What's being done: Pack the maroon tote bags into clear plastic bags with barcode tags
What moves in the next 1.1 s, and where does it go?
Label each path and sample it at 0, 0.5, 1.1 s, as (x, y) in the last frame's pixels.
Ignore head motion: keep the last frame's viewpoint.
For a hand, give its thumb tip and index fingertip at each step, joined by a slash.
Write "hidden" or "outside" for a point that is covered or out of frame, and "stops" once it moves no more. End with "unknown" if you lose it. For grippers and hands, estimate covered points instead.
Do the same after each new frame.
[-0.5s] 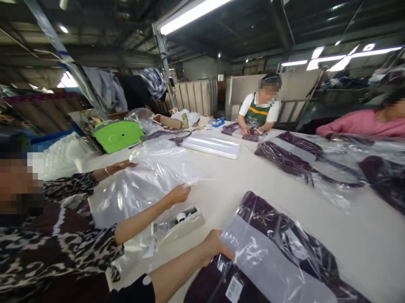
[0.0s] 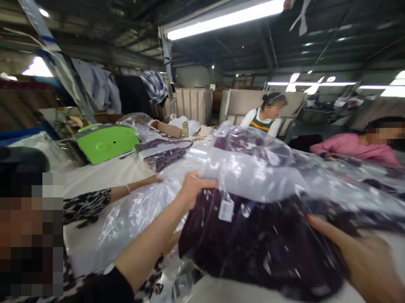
maroon tote bag in clear plastic: (259, 217) (165, 149) (205, 154)
left hand: (216, 182)/(212, 174) (178, 158)/(176, 157) (290, 273)/(282, 251)

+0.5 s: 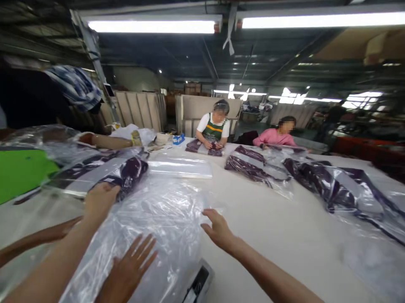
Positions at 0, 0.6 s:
maroon tote bag in clear plastic: (104, 175) (165, 167)
left hand: (128, 183)/(126, 181) (263, 256)/(253, 239)
right hand: (203, 223)/(199, 213) (299, 266)/(291, 260)

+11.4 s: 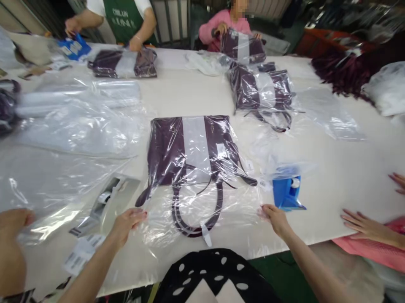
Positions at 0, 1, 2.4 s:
maroon tote bag in clear plastic: (195, 160) (195, 161) (199, 228)
left hand: (148, 212)/(144, 212) (149, 222)/(144, 227) (174, 295)/(168, 283)
right hand: (263, 207)/(263, 207) (261, 213)/(258, 209) (262, 275)/(263, 263)

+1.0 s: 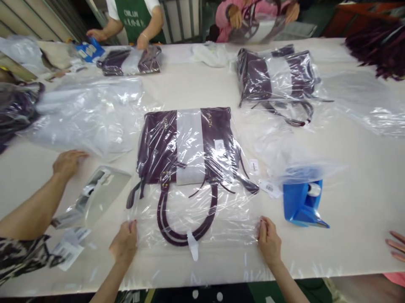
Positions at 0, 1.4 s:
maroon tote bag in clear plastic: (189, 157) (173, 237)
left hand: (133, 221)/(129, 226) outside/(136, 298)
right hand: (263, 224)/(262, 219) outside/(262, 293)

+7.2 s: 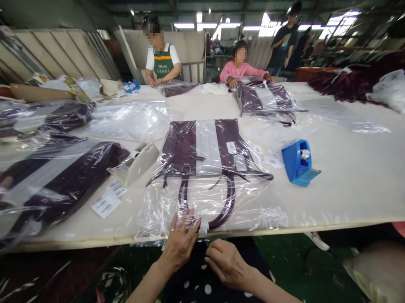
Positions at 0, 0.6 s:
left hand: (192, 233)/(202, 218) (185, 212)/(187, 200)
right hand: (209, 260)/(209, 261) (207, 240)/(201, 239)

